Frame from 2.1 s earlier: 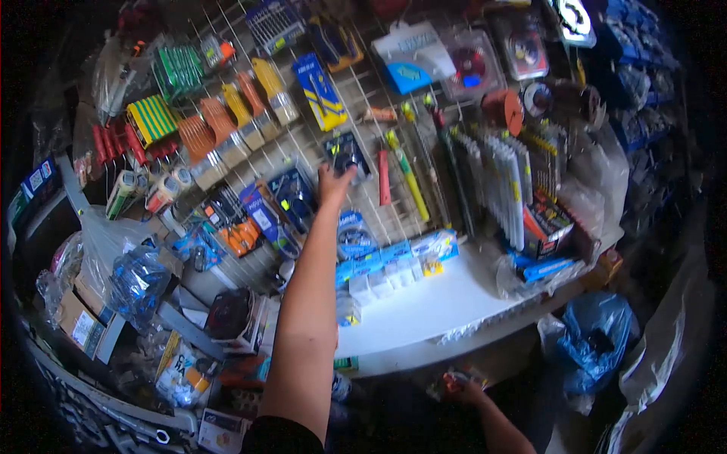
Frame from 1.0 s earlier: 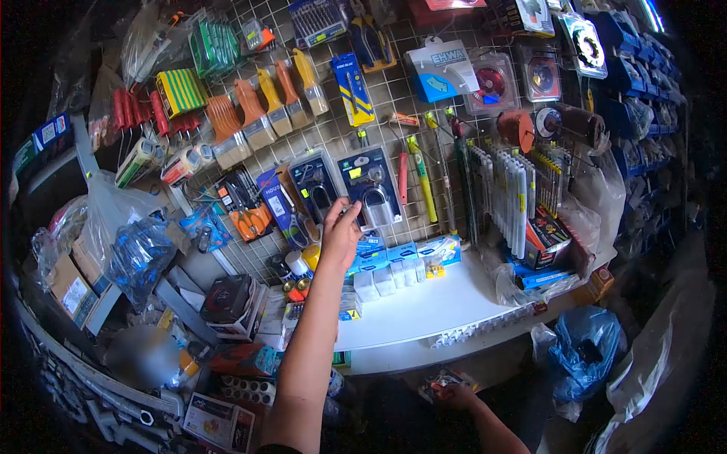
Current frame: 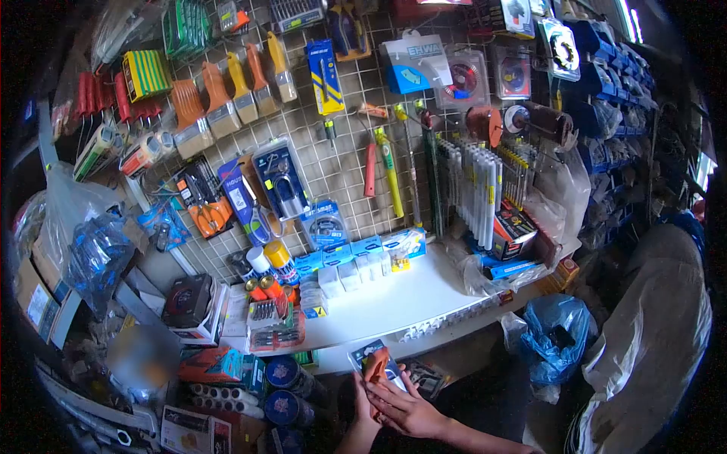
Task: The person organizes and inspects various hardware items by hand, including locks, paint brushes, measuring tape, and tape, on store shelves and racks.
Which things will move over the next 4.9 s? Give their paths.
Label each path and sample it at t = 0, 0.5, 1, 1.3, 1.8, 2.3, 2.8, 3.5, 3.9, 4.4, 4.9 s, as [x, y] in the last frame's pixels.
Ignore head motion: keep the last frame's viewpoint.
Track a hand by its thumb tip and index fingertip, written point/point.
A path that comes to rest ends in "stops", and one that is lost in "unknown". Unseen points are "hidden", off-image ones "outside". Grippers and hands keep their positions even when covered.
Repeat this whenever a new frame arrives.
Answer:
padlock in blue blister pack: [377, 365] [383, 388] [397, 378] [404, 394] [365, 376] [363, 377] [373, 393] [379, 385] [408, 371] [426, 375] [419, 386]
orange cloth: [376, 364] [391, 356] [377, 388] [390, 343] [401, 384] [394, 378] [380, 373] [405, 377] [402, 386] [418, 373] [416, 381]
left hand: [352, 371]/[385, 358] [372, 384]/[392, 373] [368, 380]/[407, 370] [396, 392]/[407, 384] [353, 376]/[389, 365] [364, 384]/[384, 374] [375, 395]/[383, 383] [366, 384]/[392, 376] [414, 391]/[398, 364] [415, 378]/[414, 350] [414, 365]/[413, 342]
right hand: [383, 419]/[370, 398] [392, 384]/[383, 361] [391, 421]/[378, 411] [402, 357]/[394, 345] [399, 415]/[389, 405] [392, 407]/[388, 397] [399, 393]/[392, 380] [406, 415]/[394, 380] [407, 401]/[412, 352] [449, 361]/[416, 365] [435, 369]/[405, 374]

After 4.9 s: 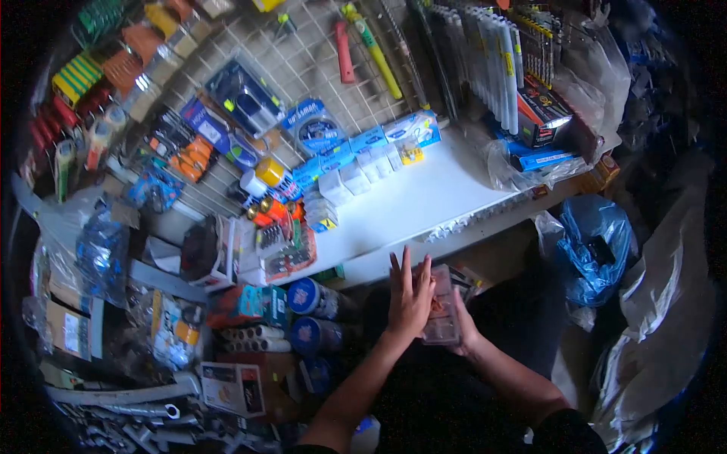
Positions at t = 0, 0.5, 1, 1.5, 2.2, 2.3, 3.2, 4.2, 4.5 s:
padlock in blue blister pack: [440, 306] [451, 289] [462, 276] [459, 275] [460, 276] [459, 277] [456, 280] [459, 284] [459, 286]
orange cloth: [434, 304] [331, 205] [290, 26] [283, 35] [286, 42] [289, 41] [277, 69] [270, 59] [362, 202]
left hand: [432, 283]/[428, 255] [332, 206]/[312, 187] [273, 16]/[284, 12] [286, 19]/[288, 18] [285, 24]/[287, 22] [286, 21]/[287, 21] [279, 39]/[290, 42] [268, 48]/[259, 64] [383, 201]/[374, 193]
right hand: [457, 286]/[425, 291] [472, 269]/[439, 274] [480, 258]/[450, 263] [477, 258]/[447, 264] [472, 259]/[451, 258] [473, 259]/[453, 257] [468, 261]/[451, 266] [475, 262]/[455, 264] [472, 266]/[454, 270]

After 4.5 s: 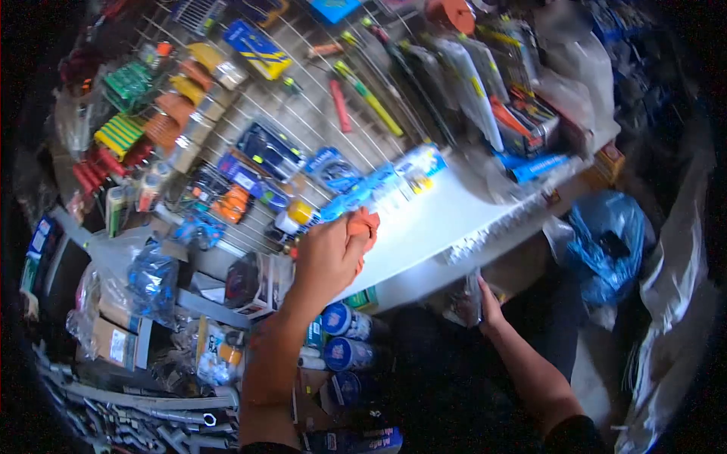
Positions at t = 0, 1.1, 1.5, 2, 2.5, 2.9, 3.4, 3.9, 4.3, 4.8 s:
padlock in blue blister pack: [473, 299] [538, 257] [614, 289] [640, 298] [455, 295] [414, 328] [412, 322] [310, 180] [299, 130] [298, 133]
orange cloth: [363, 229] [497, 245] [543, 285] [591, 224] [599, 249] stops
left hand: [366, 225]/[362, 221] [470, 234]/[470, 230] [497, 278]/[495, 274] [577, 259]/[574, 232] [441, 318]/[449, 311] [406, 337]/[409, 329] [413, 337]/[411, 328] [310, 191]/[308, 183] [300, 137]/[300, 137] [296, 139]/[297, 136]
right hand: [482, 278]/[469, 284] [546, 251]/[532, 253] [628, 282]/[615, 274] [657, 291]/[636, 281] [479, 303]/[477, 276] [453, 292]/[455, 282] [472, 308]/[477, 290] [491, 318]/[496, 303] [488, 309]/[494, 294] [485, 312]/[490, 294]

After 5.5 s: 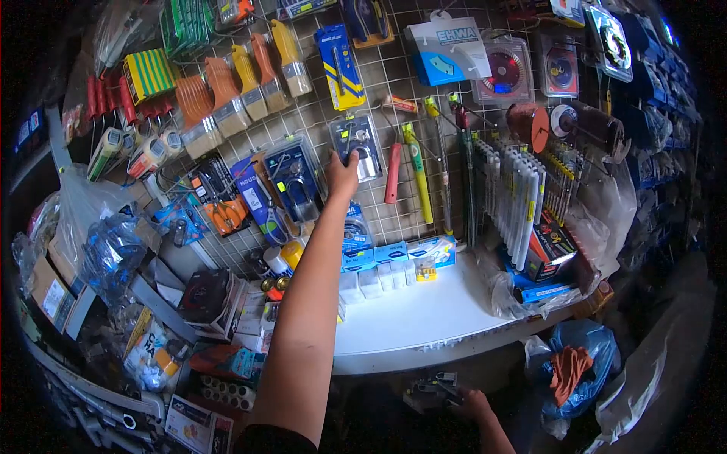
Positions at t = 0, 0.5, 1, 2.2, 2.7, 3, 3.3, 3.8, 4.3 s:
padlock in blue blister pack: [446, 390] [450, 391] [413, 315] [384, 178] [382, 152] [378, 146] [382, 149] [382, 149] [373, 141]
left hand: [354, 151]/[333, 149] [369, 216]/[332, 186] [377, 410]/[351, 399] [379, 395]/[355, 388] stops
right hand: [448, 407]/[457, 394] [450, 408]/[459, 394] [413, 344]/[421, 329] [357, 206]/[366, 191] [360, 173]/[379, 154] [356, 163]/[377, 152] [370, 215]/[387, 195] [421, 320]/[419, 303] [339, 207]/[344, 168]

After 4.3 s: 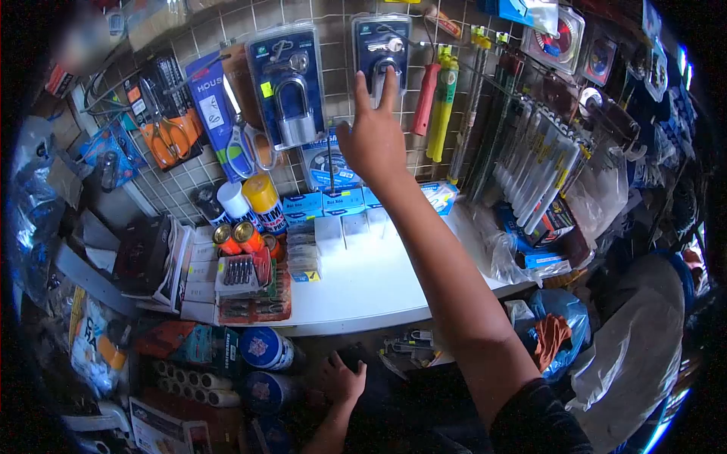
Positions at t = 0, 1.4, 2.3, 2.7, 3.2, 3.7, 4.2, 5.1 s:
padlock in blue blister pack: [381, 59] hidden [370, 45] [370, 45] [370, 45] hidden hidden hidden
padlock in blue blister pack: hidden [415, 358] [400, 89] [415, 92] [403, 95] [386, 63] [387, 65] [387, 69]
right hand: [348, 130]/[365, 77] [439, 360]/[435, 355] [431, 41]/[426, 31] [430, 27]/[423, 28] [413, 29]/[410, 32] [388, 23]/[391, 13] [473, 182]/[467, 164] [428, 331]/[426, 328]

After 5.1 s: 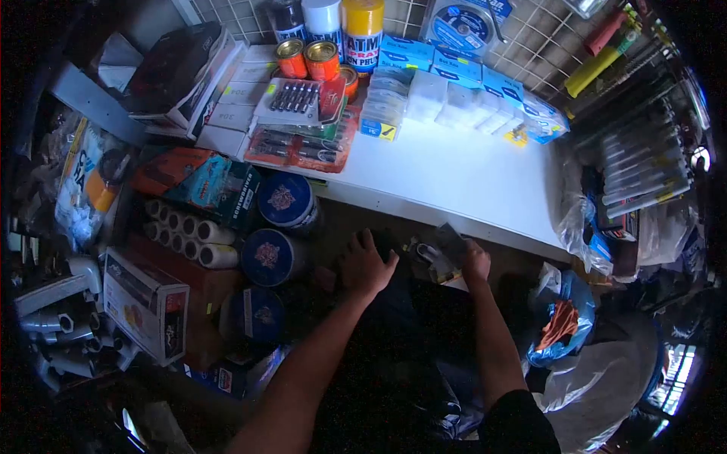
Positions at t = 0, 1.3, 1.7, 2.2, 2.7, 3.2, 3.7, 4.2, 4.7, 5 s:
padlock in blue blister pack: [451, 244] [647, 37] [644, 28] [620, 8] outside outside outside stops

